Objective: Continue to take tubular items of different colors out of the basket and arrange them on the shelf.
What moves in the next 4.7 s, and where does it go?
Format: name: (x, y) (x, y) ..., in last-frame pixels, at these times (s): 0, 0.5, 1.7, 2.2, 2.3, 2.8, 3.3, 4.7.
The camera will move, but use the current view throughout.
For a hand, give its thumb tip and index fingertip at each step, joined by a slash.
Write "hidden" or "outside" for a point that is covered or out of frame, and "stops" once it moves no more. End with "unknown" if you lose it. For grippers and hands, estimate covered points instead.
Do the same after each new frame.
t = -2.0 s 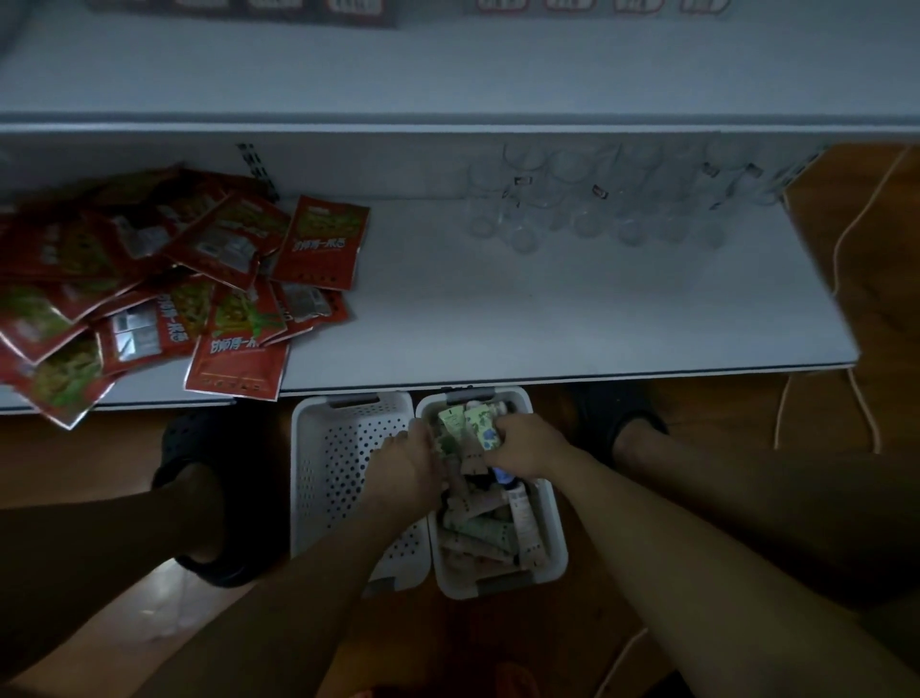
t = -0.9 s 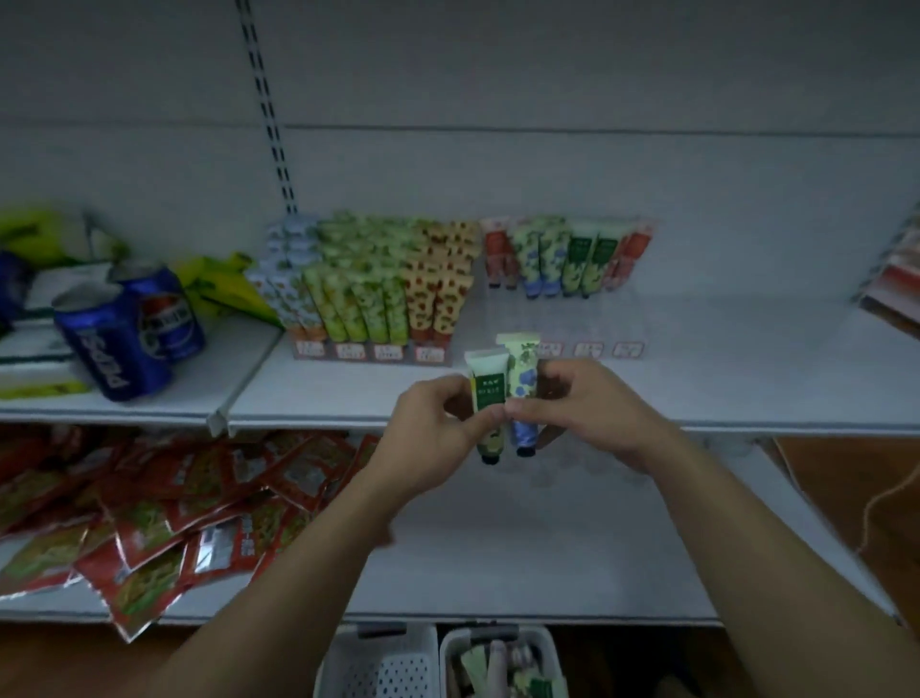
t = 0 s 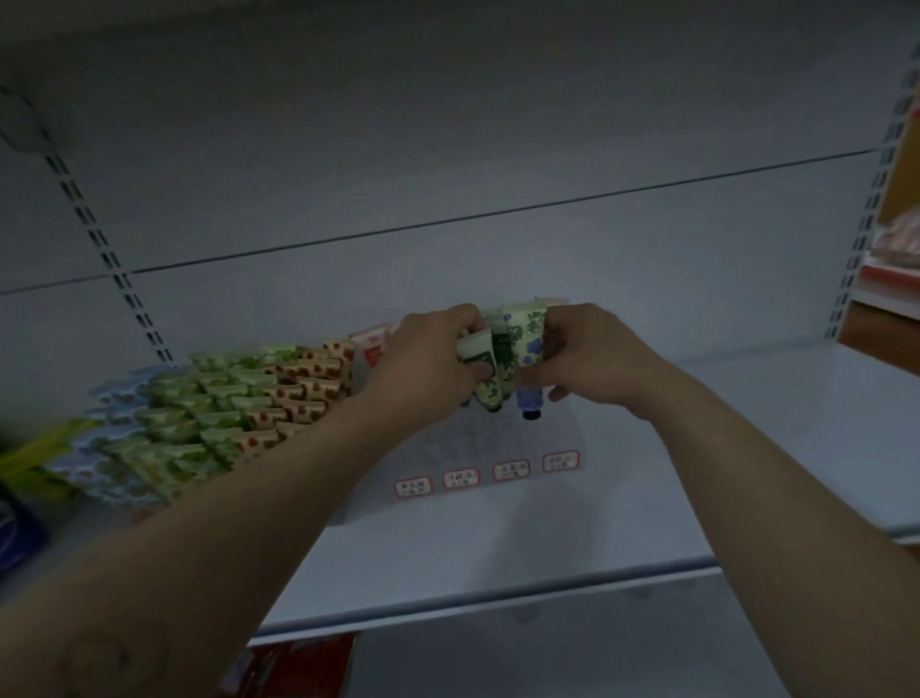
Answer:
green tube with dark green label: (484, 367) (474, 371) (483, 396) (481, 381) stops
blueberry-print tube: (528, 360) (527, 347) (446, 344) (431, 375) (431, 383) (439, 389) (445, 391) (454, 378)
left hand: (492, 370)/(482, 348) (472, 363)/(459, 348) (454, 337)/(430, 320) (434, 366)/(403, 357) (433, 369)/(405, 362) (435, 371)/(407, 366) (434, 367)/(432, 342) outside
right hand: (514, 378)/(509, 348) (510, 360)/(520, 344) (440, 369)/(467, 345) (472, 349)/(465, 333) (473, 351)/(465, 334) (477, 350)/(468, 339) (482, 358)/(466, 335) outside/(377, 697)

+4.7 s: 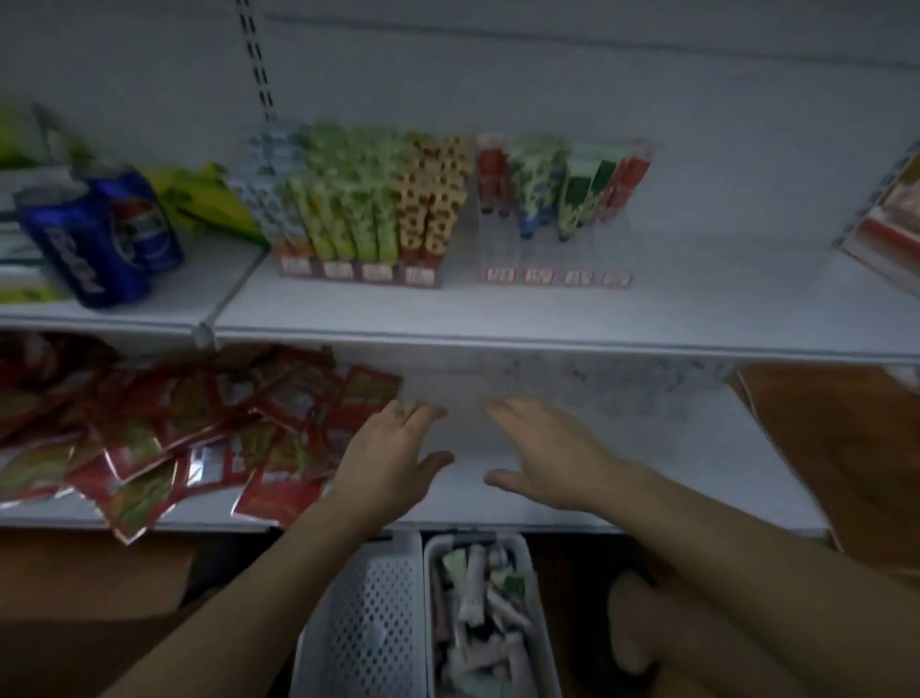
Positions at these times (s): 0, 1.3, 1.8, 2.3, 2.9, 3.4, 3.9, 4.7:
blueberry-print tube: hidden hidden hidden (439, 561) (429, 424) (521, 205) (559, 186) (541, 207)
green tube with dark green label: hidden hidden (516, 560) (486, 520) (474, 430) (579, 199) (641, 175) (611, 194)
left hand: (451, 461)/(441, 416) (457, 615)/(482, 562) (448, 584)/(469, 553) (437, 539)/(439, 552) (445, 401)/(438, 416) (545, 158)/(516, 173) (595, 154)/(577, 138) (576, 174)/(560, 154)
right hand: (479, 467)/(475, 391) (500, 608)/(514, 594) (521, 563)/(533, 578) (488, 510)/(497, 513) (477, 405)/(483, 407) (575, 160)/(583, 163) (651, 145)/(657, 147) (622, 175)/(625, 170)

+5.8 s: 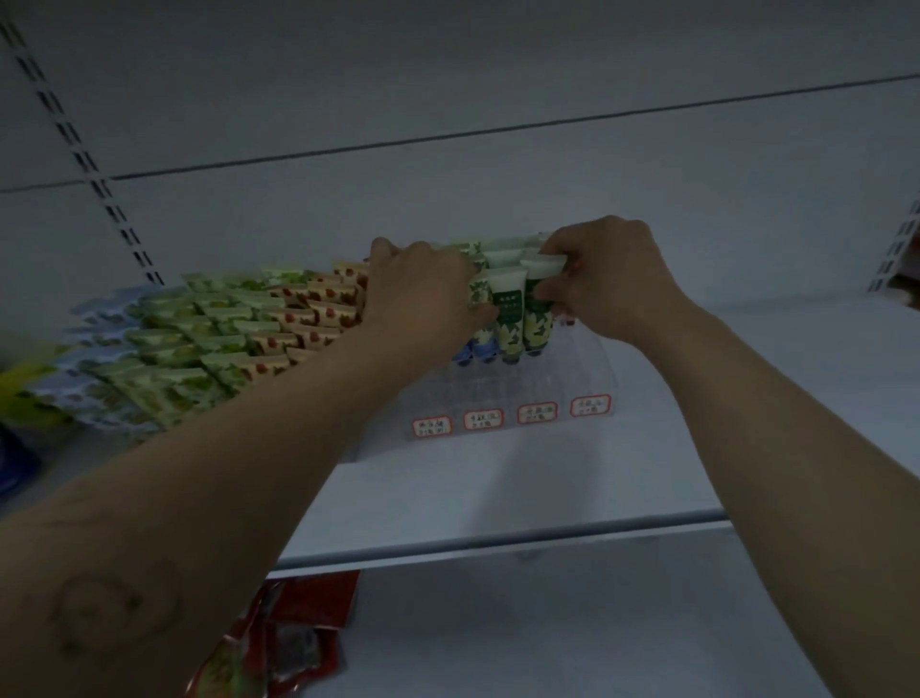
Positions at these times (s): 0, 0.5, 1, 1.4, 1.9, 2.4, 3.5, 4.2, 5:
blueberry-print tube: (463, 348) (464, 352) (452, 330) (450, 325) (457, 330) (458, 337) (458, 342) (452, 325) (478, 312)
green tube with dark green label: (539, 305) (539, 307) (533, 309) (531, 309) (539, 311) (538, 308) (536, 311) (538, 312) (559, 293)
left hand: (501, 295)/(463, 291) (508, 306)/(466, 289) (474, 290)/(452, 237) (445, 277)/(428, 272) (453, 284)/(444, 259) (482, 275)/(460, 273) (480, 274)/(461, 294) (431, 275)/(443, 280) outside/(356, 668)
right hand: (539, 287)/(541, 267) (532, 285)/(532, 265) (534, 277)/(529, 256) (536, 274)/(530, 254) (530, 280)/(529, 260) (540, 279)/(536, 252) (558, 288)/(546, 278) (525, 282)/(522, 233) outside/(395, 622)

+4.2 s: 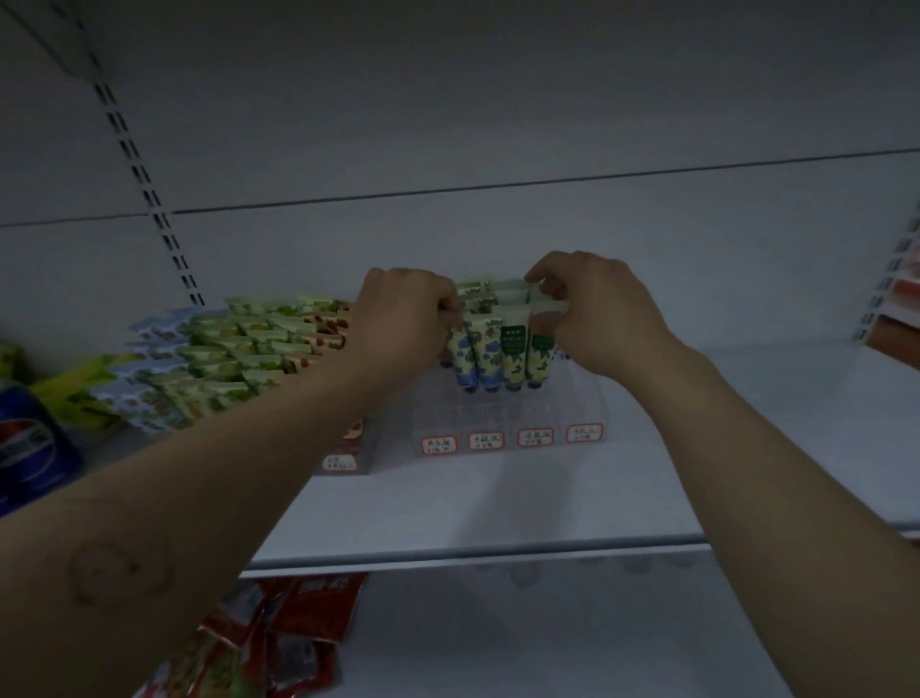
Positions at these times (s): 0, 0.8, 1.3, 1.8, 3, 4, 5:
red and pink tube: hidden hidden hidden hidden outside (387, 379) (394, 327)
red and pink tube: hidden hidden hidden hidden outside (481, 359) (411, 320)
left hand: (445, 309)/(456, 314) outside/(360, 662) outside outside outside (401, 313)/(383, 318) (402, 297)/(392, 300)
right hand: (528, 320)/(527, 277) outside/(399, 620) outside outside outside (437, 310)/(439, 348) (414, 297)/(401, 288)

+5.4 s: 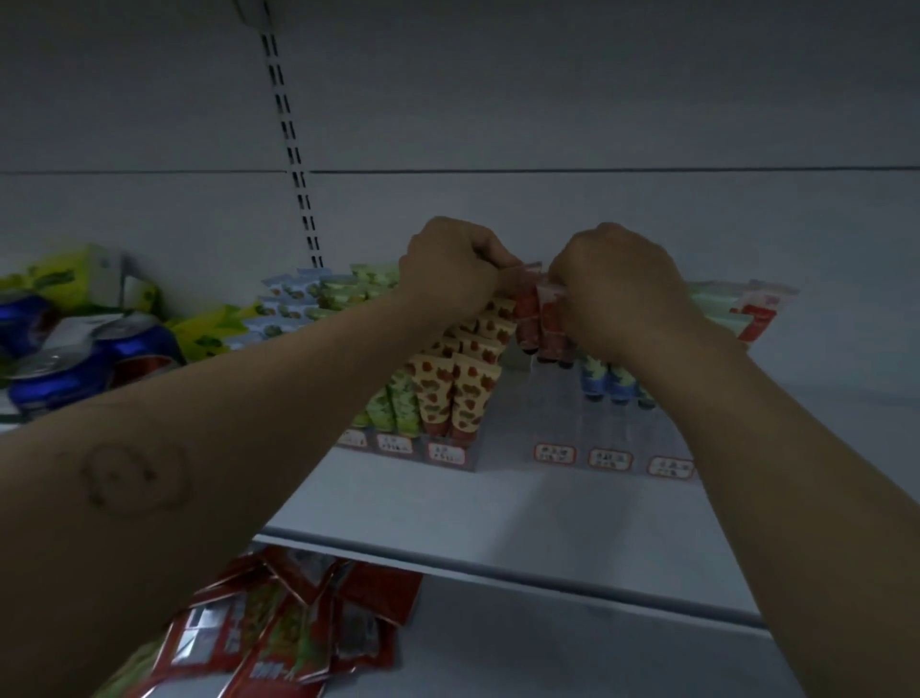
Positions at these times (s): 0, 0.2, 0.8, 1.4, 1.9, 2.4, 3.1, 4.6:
red and pink tube: (528, 312) (530, 317) (537, 325) (547, 330) (553, 331) (554, 333) (558, 340) (565, 355)
red and pink tube: (551, 322) (555, 322) (563, 327) (571, 319) (610, 265) (628, 249) (643, 214) (610, 237)
left hand: (538, 270)/(518, 274) (538, 280)/(519, 282) (547, 287)/(529, 289) (561, 279)/(551, 275) (548, 316)/(546, 303) (534, 298)/(527, 306) (556, 296)/(548, 287) (594, 295)/(573, 299)
right hand: (568, 299)/(567, 291) (577, 300)/(569, 294) (574, 313)/(580, 300) (569, 299)/(598, 297) (612, 244)/(645, 257) (641, 221)/(660, 243) (665, 185)/(661, 190) (616, 204)/(613, 182)

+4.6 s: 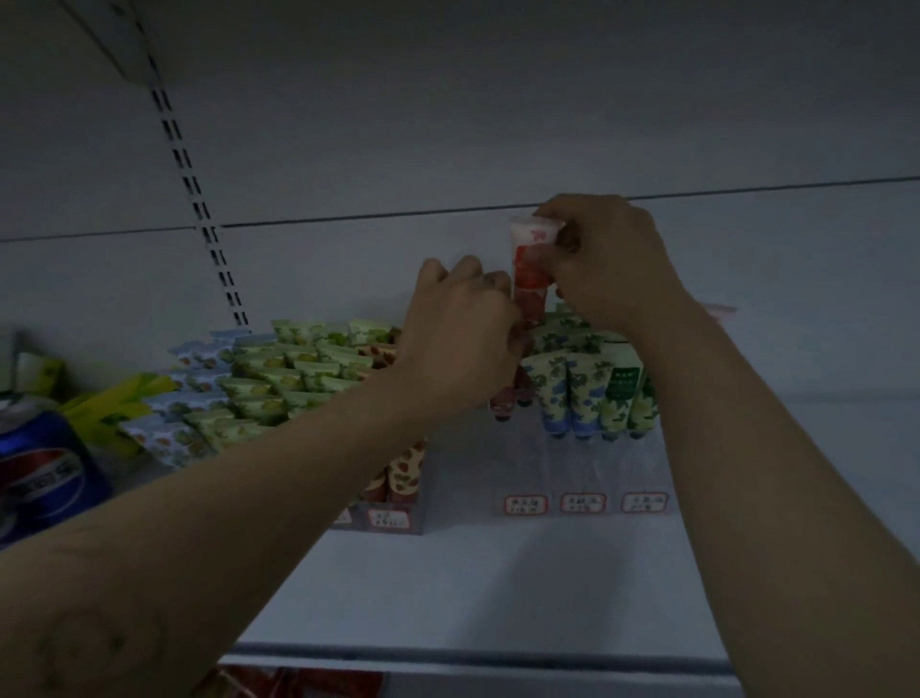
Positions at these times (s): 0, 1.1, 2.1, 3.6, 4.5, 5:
red and pink tube: (503, 397) (497, 380) stops
red and pink tube: (532, 273) (524, 357) (526, 378) (529, 370) (526, 377) (526, 377)
left hand: (524, 333)/(505, 339) (514, 298)/(510, 301) (534, 325)/(523, 308) (504, 334)/(498, 322) (462, 473)/(455, 388) outside
right hand: (532, 242)/(528, 220) (530, 330)/(546, 296) (562, 333)/(563, 340) (555, 336)/(575, 340) (527, 467)/(533, 337) outside

